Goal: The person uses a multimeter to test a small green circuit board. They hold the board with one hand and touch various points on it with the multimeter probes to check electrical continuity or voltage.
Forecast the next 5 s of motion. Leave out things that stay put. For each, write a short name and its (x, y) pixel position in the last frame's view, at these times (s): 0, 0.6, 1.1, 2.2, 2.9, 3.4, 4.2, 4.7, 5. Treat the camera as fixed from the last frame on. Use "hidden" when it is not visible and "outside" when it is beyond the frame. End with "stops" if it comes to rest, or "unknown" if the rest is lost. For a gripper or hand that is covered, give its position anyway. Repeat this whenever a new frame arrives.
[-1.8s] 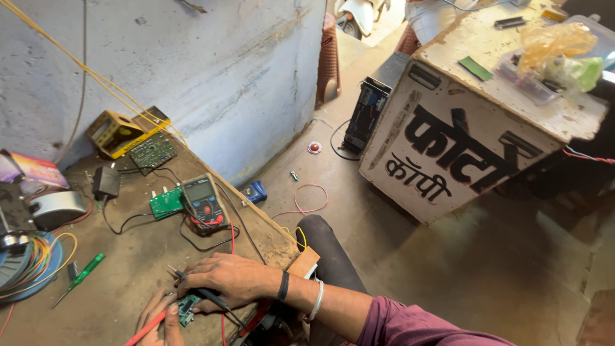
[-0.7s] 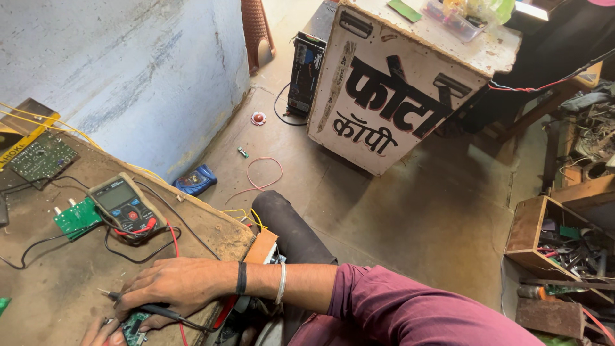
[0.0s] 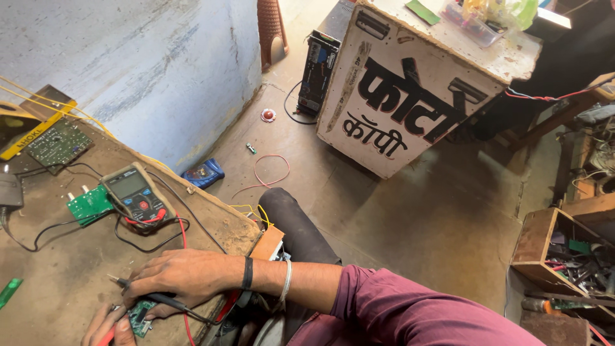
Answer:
red multimeter probe: (107, 337) outside outside outside (97, 343) (100, 340) outside stops

